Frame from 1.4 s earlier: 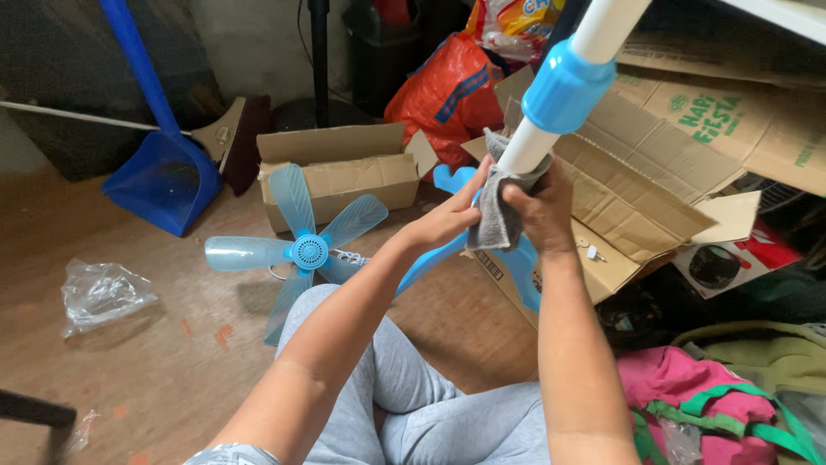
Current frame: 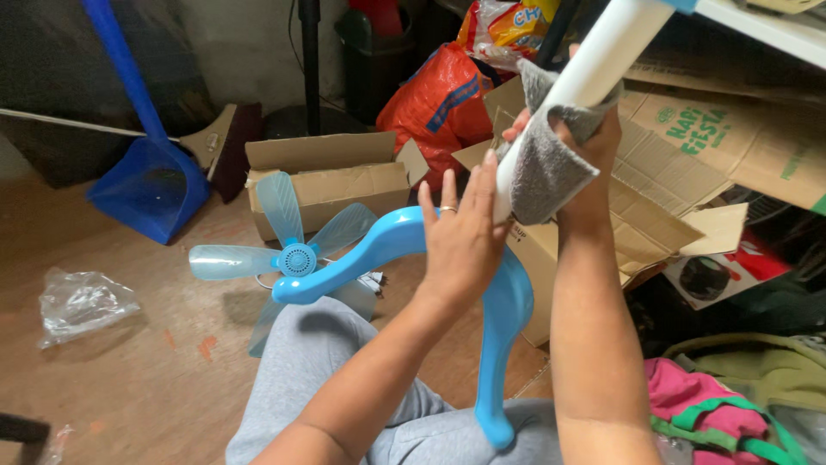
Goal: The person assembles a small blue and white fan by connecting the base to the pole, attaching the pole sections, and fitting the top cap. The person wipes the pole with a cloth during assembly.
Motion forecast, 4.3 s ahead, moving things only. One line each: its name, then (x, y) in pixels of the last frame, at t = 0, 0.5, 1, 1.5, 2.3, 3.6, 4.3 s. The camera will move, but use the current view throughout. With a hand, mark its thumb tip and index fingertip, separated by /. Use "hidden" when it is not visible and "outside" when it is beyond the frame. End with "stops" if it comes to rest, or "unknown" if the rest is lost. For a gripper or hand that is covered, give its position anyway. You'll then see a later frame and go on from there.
gray cloth: (552, 158) (537, 139) (543, 175) (553, 195) (639, 297) (545, 333) (528, 350)
white pole with wide hub: (568, 110) (557, 95) (560, 140) (588, 160) (514, 111) (326, 143) (347, 211)
white pole with forked tip: hidden hidden hidden hidden hidden (133, 32) (174, 179)
blue threaded collar: (678, 5) (631, 3) (640, 47) (711, 68) hidden (157, 65) (244, 190)
blue curved leg: (355, 258) (384, 260) (404, 271) (412, 273) (411, 236) (462, 293) (479, 343)
blue curved leg: (501, 336) (528, 275) (533, 282) (538, 288) (540, 288) (642, 215) (570, 148)
blue curved leg: hidden (466, 169) (485, 186) (492, 191) hidden (509, 156) (526, 196)
left hand: (504, 222)/(486, 156) (513, 201)/(490, 151) (514, 231)/(503, 184) (493, 255)/(478, 193) (505, 199)/(493, 150) (400, 170)/(387, 152) (352, 203)/(389, 198)
right hand: (543, 110)/(571, 58) (550, 95)/(558, 53) (551, 142)/(570, 109) (567, 167)/(586, 138) (670, 243)/(674, 225) (606, 278)/(577, 254) (541, 320)/(539, 310)

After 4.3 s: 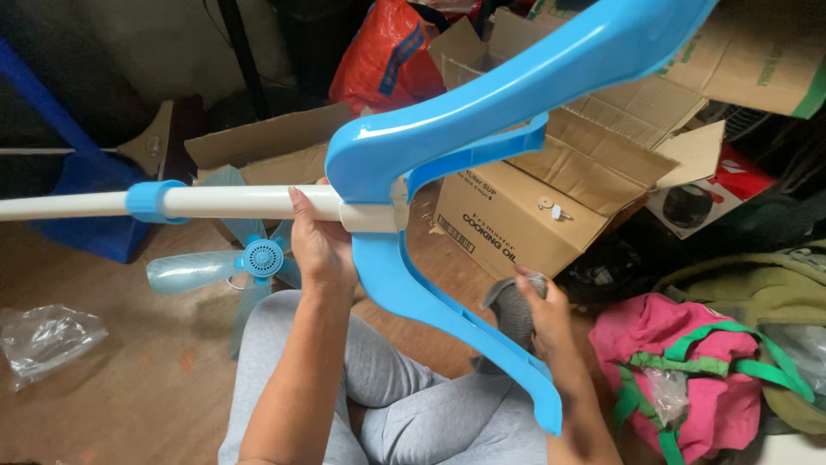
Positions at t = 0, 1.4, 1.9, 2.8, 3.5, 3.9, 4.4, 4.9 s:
gray cloth: (512, 310) (403, 342) stops
white pole with wide hub: (284, 203) (309, 251) (344, 252) (342, 269) (333, 284) (325, 285) (330, 289) (373, 272)
white pole with forked tip: (62, 205) (98, 282) (187, 266) (232, 250) (177, 247) (122, 230) (86, 241) (92, 173)
blue threaded collar: (156, 201) (195, 264) (254, 258) (271, 255) (240, 262) (217, 256) (208, 266) (249, 230)
blue curved leg: (452, 316) (506, 335) (545, 339) (528, 253) (488, 301) (474, 310) (471, 308) (435, 283)
blue curved leg: (516, 88) (557, 171) (539, 300) (416, 401) (435, 407) (442, 408) (455, 398) (486, 392)
blue curved leg: (478, 151) (473, 159) (500, 151) (414, 157) (516, 206) (525, 237) (529, 229) (571, 253)
left hand: (287, 193)/(330, 180) (321, 247)/(349, 229) (354, 286)/(374, 287) (364, 274)/(371, 253) (367, 305)/(379, 277) (365, 305)/(376, 286) (368, 319)/(371, 276) (220, 235)/(223, 220)
right hand: (522, 276)/(519, 266) (397, 265)/(406, 251) (423, 276)/(425, 263) (454, 296)/(449, 271) (405, 318)/(399, 331) (412, 320)/(400, 330) (422, 318)/(411, 326) (475, 322)/(460, 321)

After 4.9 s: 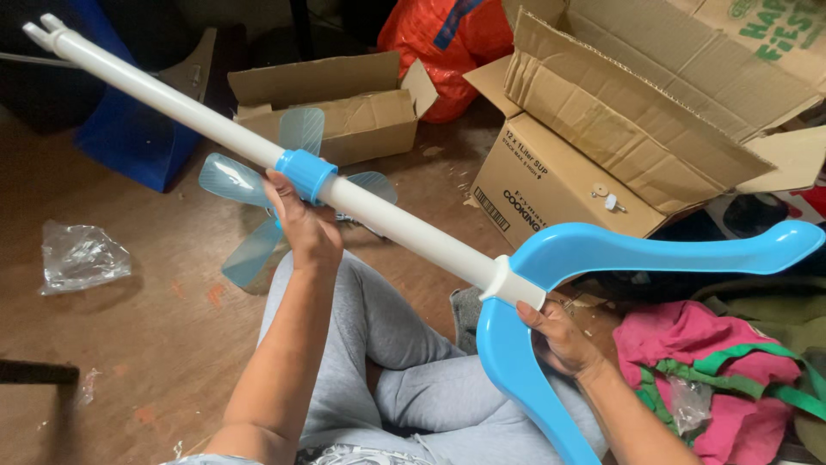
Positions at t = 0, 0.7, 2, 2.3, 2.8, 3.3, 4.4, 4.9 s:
white pole with wide hub: (426, 239) (460, 79) outside outside (601, 54) outside (505, 172) (490, 201)
white pole with forked tip: (155, 93) hidden hidden hidden outside hidden outside outside
blue threaded collar: (305, 176) hidden outside outside outside outside outside (558, 59)
blue curved leg: (496, 262) (435, 197) (351, 175) (354, 148) (370, 181) (338, 185) (351, 230) (364, 238)
blue curved leg: (529, 384) (511, 350) (484, 312) (497, 293) (516, 282) (532, 270) (572, 345) (572, 345)
blue curved leg: (658, 254) hidden hidden hidden hidden hidden (538, 239) (535, 253)
left hand: (277, 177)/(279, 161) outside outside outside (762, 1)/outside outside (595, 133)/(558, 60) (564, 163)/(535, 97)
right hand: (524, 307)/(507, 302) (543, 224)/(501, 229) (525, 210)/(481, 197) (508, 181)/(482, 168) (518, 202)/(495, 196) (489, 233)/(488, 214) (550, 232)/(465, 222) (524, 233)/(480, 222)

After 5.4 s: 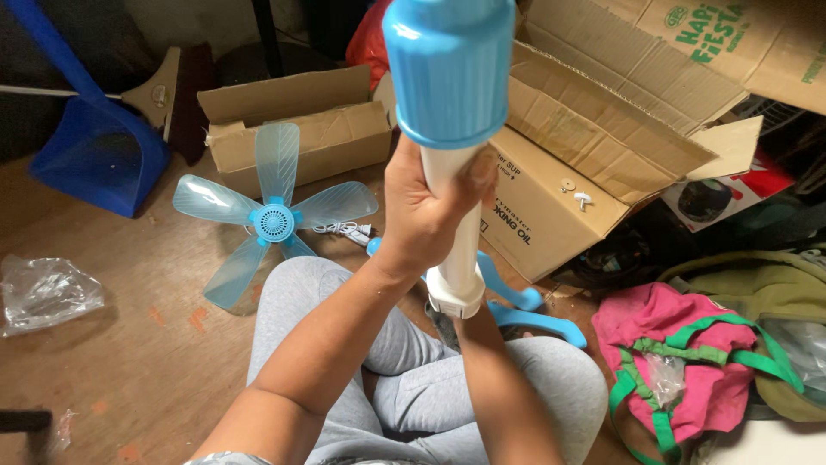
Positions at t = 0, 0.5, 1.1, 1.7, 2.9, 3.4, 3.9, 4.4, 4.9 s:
white pole with wide hub: (454, 232) (451, 260) (441, 295) (447, 254) (450, 266) (443, 267) (439, 271) (408, 231) (438, 253)
white pole with forked tip: (485, 15) (442, 46) (471, 103) (477, 53) (490, 77) (478, 81) (455, 89) (166, 20) (437, 42)
blue threaded collar: (449, 67) (445, 137) (454, 216) (461, 136) (459, 179) (452, 182) (439, 197) (268, 105) (435, 144)
blue curved leg: (376, 245) hidden hidden (467, 242) (476, 230) (479, 235) (489, 225) (495, 261) (511, 281)
blue curved leg: (506, 287) (529, 277) stops
left hand: (488, 157)/(476, 129) (463, 212)/(485, 189) (453, 283)/(486, 226) (469, 212)/(462, 180) (459, 234)/(456, 209) (445, 246)/(452, 212) (431, 257)/(451, 246) (316, 214)/(406, 176) (423, 206)/(447, 192)
right hand: (466, 208)/(436, 198) (475, 254)/(434, 266) (446, 250)/(407, 260) (463, 241)/(430, 232) (455, 238)/(428, 226) (462, 239)/(425, 230) (473, 232)/(436, 231) (468, 264)/(435, 255) (477, 254)/(463, 262)

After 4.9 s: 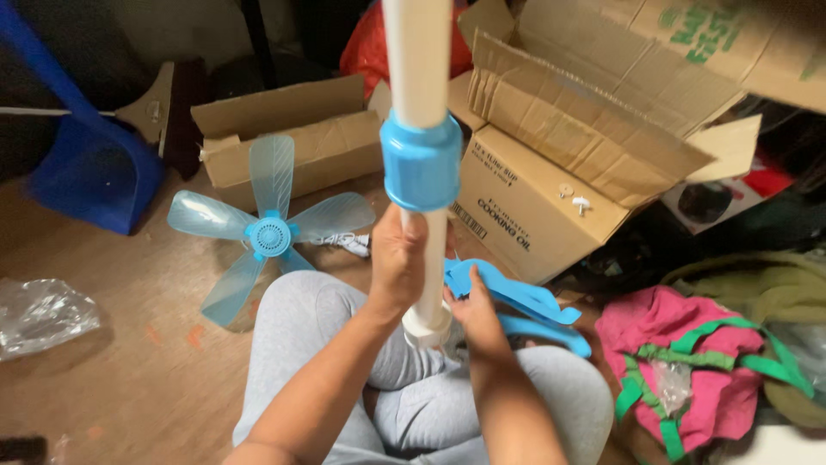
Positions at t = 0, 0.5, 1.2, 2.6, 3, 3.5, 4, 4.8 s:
white pole with wide hub: (429, 274) (456, 241) (458, 269) (471, 274) (465, 268) (465, 272) (474, 274) (477, 268)
white pole with forked tip: (418, 58) (595, 28) (618, 10) (796, 7) (725, 4) (738, 24) (761, 74) (649, 67)
blue threaded collar: (421, 161) (489, 190) (488, 220) (520, 237) (521, 214) (528, 220) (551, 228) (514, 222)
blue curved leg: (510, 289) hidden hidden (434, 256) stops
left hand: (410, 227)/(437, 208) (489, 244)/(467, 217) (486, 271)/(483, 248) (501, 273)/(498, 247) (505, 262)/(492, 237) (508, 268)/(497, 241) (514, 280)/(507, 249) (508, 269)/(505, 235)
right hand: (474, 263)/(461, 272) (493, 207)/(522, 148) (506, 225)/(509, 160) (542, 252)/(540, 173) (485, 229)/(574, 190) (495, 233)/(578, 199) (528, 236)/(611, 209) (526, 248)/(583, 181)

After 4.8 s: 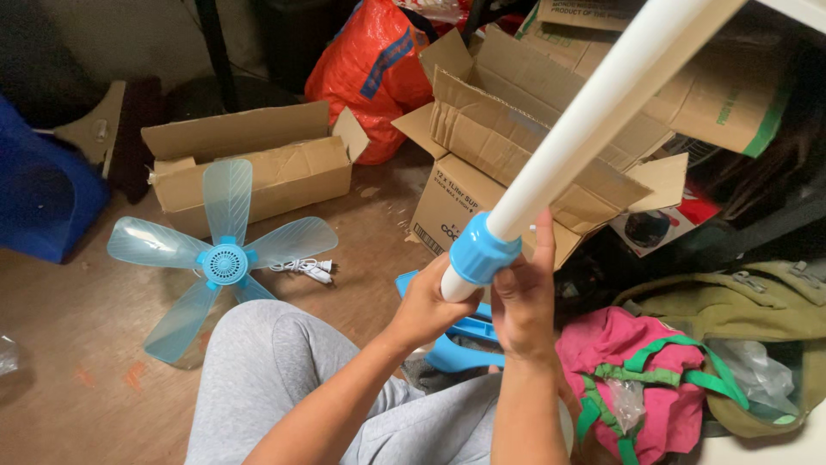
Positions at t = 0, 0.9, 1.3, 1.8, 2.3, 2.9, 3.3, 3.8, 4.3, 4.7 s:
white pole with wide hub: (449, 294) (452, 291) (437, 290) (437, 302) (435, 306) (406, 267) (382, 255) (234, 208) (256, 234) (266, 236)
white pole with forked tip: (600, 110) (596, 119) (673, 113) (660, 121) (693, 171) (533, 184) (520, 213) (446, 238) (489, 269) (491, 274)
blue threaded collar: (484, 249) (493, 241) (503, 243) (489, 258) (529, 251) (462, 362) stops
left hand: (479, 295)/(475, 262) (483, 294)/(459, 263) (477, 297)/(468, 255) (480, 303)/(466, 275) (463, 304)/(454, 282) (428, 260)/(413, 253) (399, 237)/(386, 229) (169, 186)/(196, 191) (170, 214)/(197, 215) (181, 213)/(206, 211)
right hand: (497, 277)/(546, 212) (514, 262)/(541, 199) (486, 267)/(536, 215) (541, 186)/(548, 174) (614, 166)/(612, 174) (474, 259)/(485, 259) (467, 273)/(476, 264) (475, 294)/(484, 276) (535, 281)/(529, 271) (533, 284)/(523, 273)

